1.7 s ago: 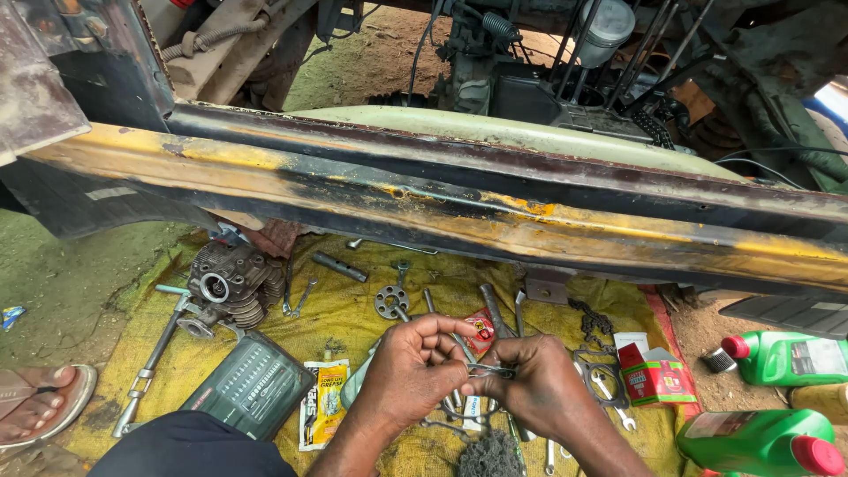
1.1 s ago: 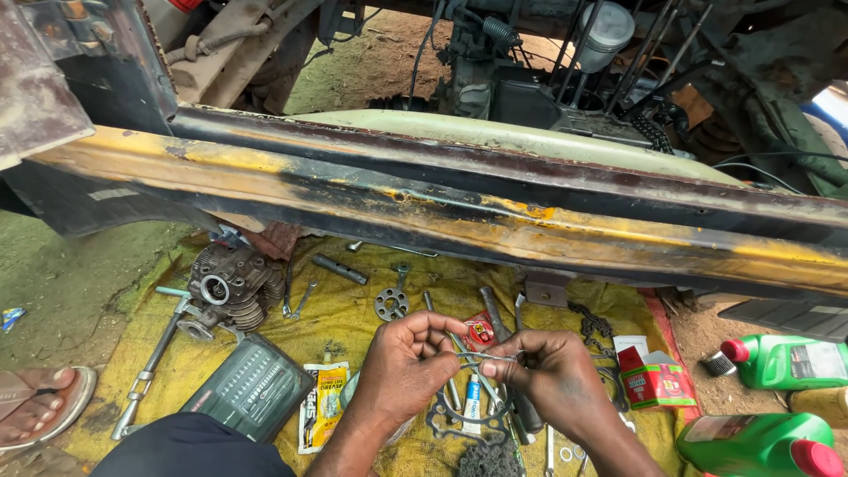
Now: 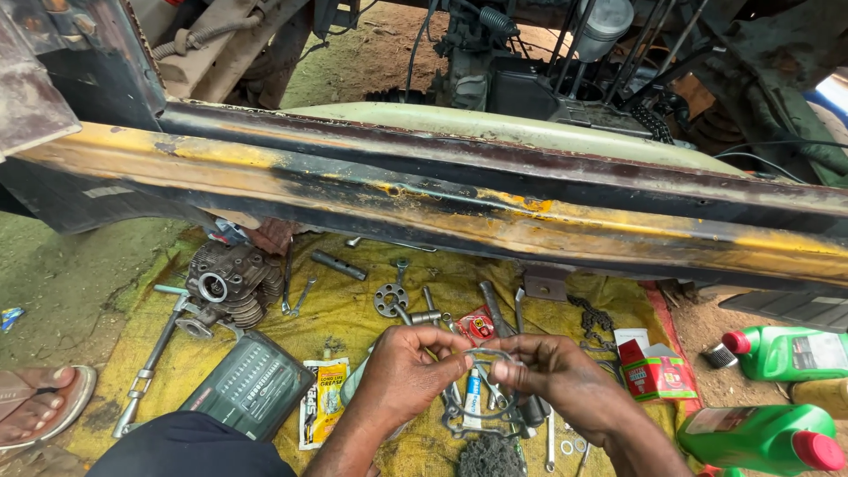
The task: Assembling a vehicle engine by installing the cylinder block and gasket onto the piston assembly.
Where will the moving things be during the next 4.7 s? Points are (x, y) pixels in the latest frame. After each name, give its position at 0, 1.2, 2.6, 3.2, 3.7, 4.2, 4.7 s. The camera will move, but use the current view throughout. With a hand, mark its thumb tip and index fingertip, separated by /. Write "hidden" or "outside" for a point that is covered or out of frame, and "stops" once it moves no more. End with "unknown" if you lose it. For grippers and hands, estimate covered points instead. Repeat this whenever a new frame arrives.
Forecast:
grey cylinder gasket: (482, 391) (479, 370) (485, 363) (484, 329) (479, 329) (440, 339) (421, 395)
left hand: (470, 365)/(468, 351) (459, 348)/(459, 335) (452, 341)/(450, 330) (444, 327)/(442, 323) (439, 332)/(438, 326) (415, 330)/(416, 323) (423, 341)/(420, 342)
right hand: (495, 371)/(485, 356) (490, 378)/(493, 370) (503, 357)/(505, 354) (498, 338)/(494, 341) (503, 340)/(505, 314) (504, 333)/(518, 316) (440, 363)/(432, 335)

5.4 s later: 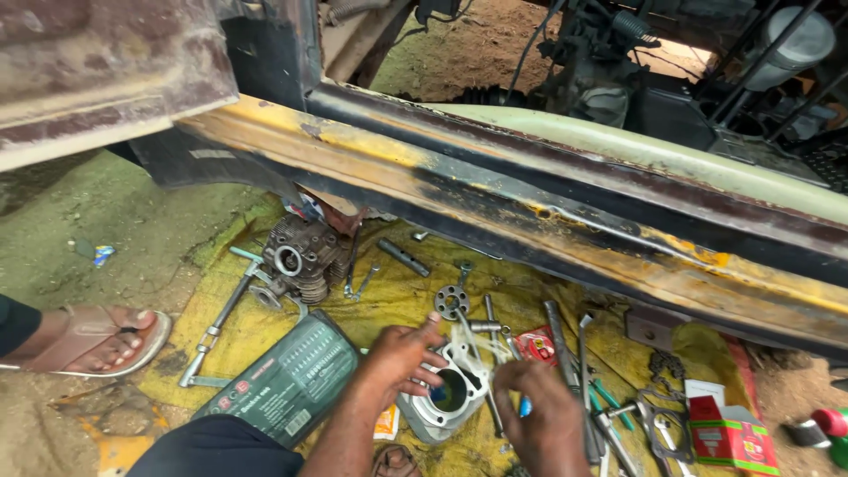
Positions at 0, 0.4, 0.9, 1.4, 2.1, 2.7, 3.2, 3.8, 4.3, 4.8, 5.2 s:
grey cylinder gasket: (477, 355) (474, 363) (471, 371) (462, 386) (461, 391) (461, 387) (460, 387) (458, 388) (456, 396) (455, 399) (464, 395)
left hand: (433, 317)/(438, 344) (461, 330)/(462, 350) (462, 363)/(470, 365) (445, 380)/(440, 370) (442, 390)/(444, 374) (439, 409)/(443, 374) (438, 407)/(448, 369) (438, 403)/(448, 377) (437, 388)/(434, 356) (426, 357)/(417, 317) (439, 359)/(425, 315)
right hand: (500, 382)/(504, 386) (469, 434)/(433, 403) (490, 397)/(489, 395) (483, 410)/(486, 410) (485, 407)/(489, 405) (477, 415)/(479, 394) (487, 385)/(471, 372) (497, 390)/(458, 370) (466, 370)/(454, 371) (462, 378)/(461, 381) (518, 384)/(487, 356)

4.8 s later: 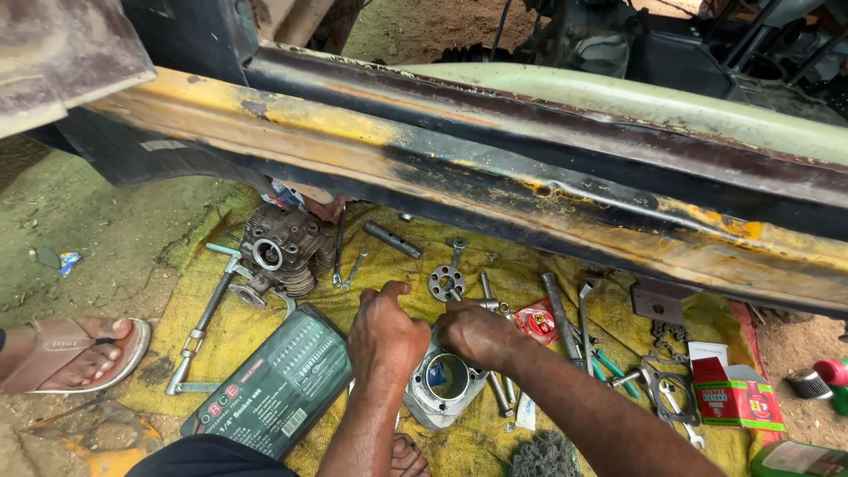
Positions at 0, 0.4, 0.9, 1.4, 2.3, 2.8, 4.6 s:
left hand: (411, 330)/(399, 289) (424, 331)/(408, 285) (438, 331)/(413, 291) (436, 332)/(411, 291) (430, 332)/(410, 290) (439, 331)/(419, 288) (529, 340)/(517, 315)
right hand: (453, 347)/(452, 350) (511, 349)/(477, 323) (494, 363)/(455, 324) (512, 369)/(477, 335) (517, 366)/(478, 328) (510, 403)/(488, 348) unknown

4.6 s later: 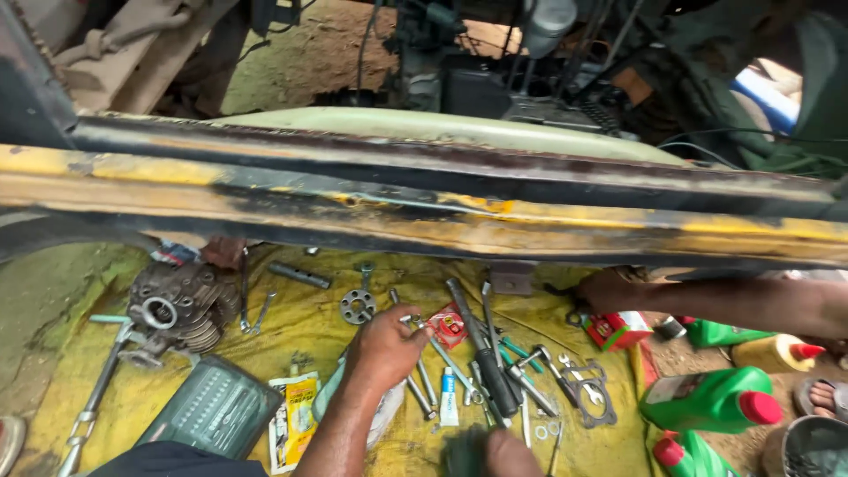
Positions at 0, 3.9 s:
left hand: (430, 333)/(419, 314) (538, 390)/(527, 380)

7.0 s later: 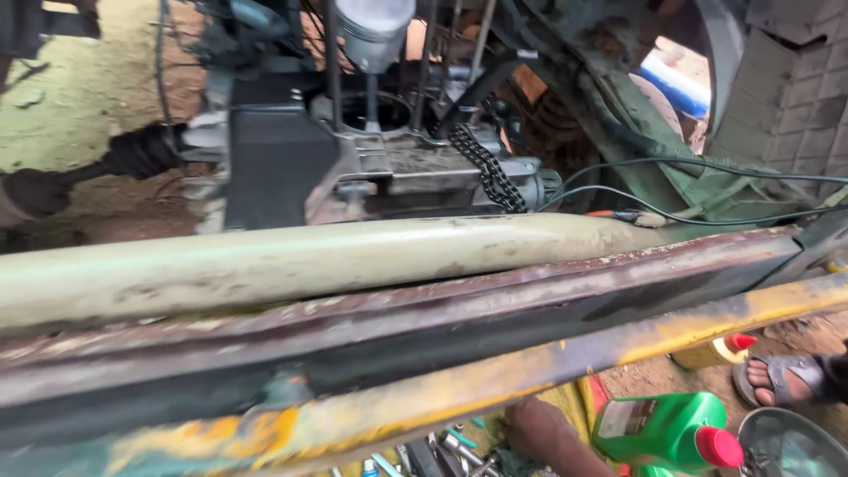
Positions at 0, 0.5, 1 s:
right hand: (504, 437)/(514, 425) (494, 455)/(490, 463) outside

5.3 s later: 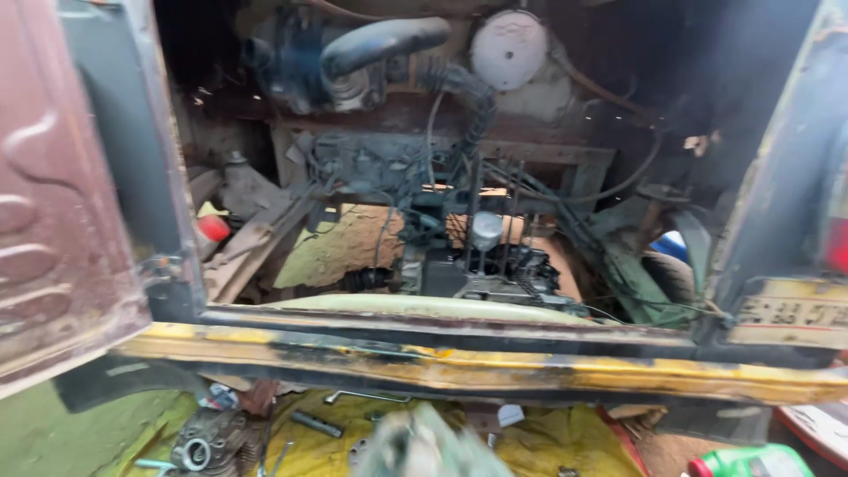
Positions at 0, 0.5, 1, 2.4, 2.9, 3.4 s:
grey cylinder gasket: hidden hidden hidden hidden (581, 209) (520, 213)
finned aluminium cylinder block: hidden (358, 254) (375, 110) (394, 107) (410, 120) (427, 139)

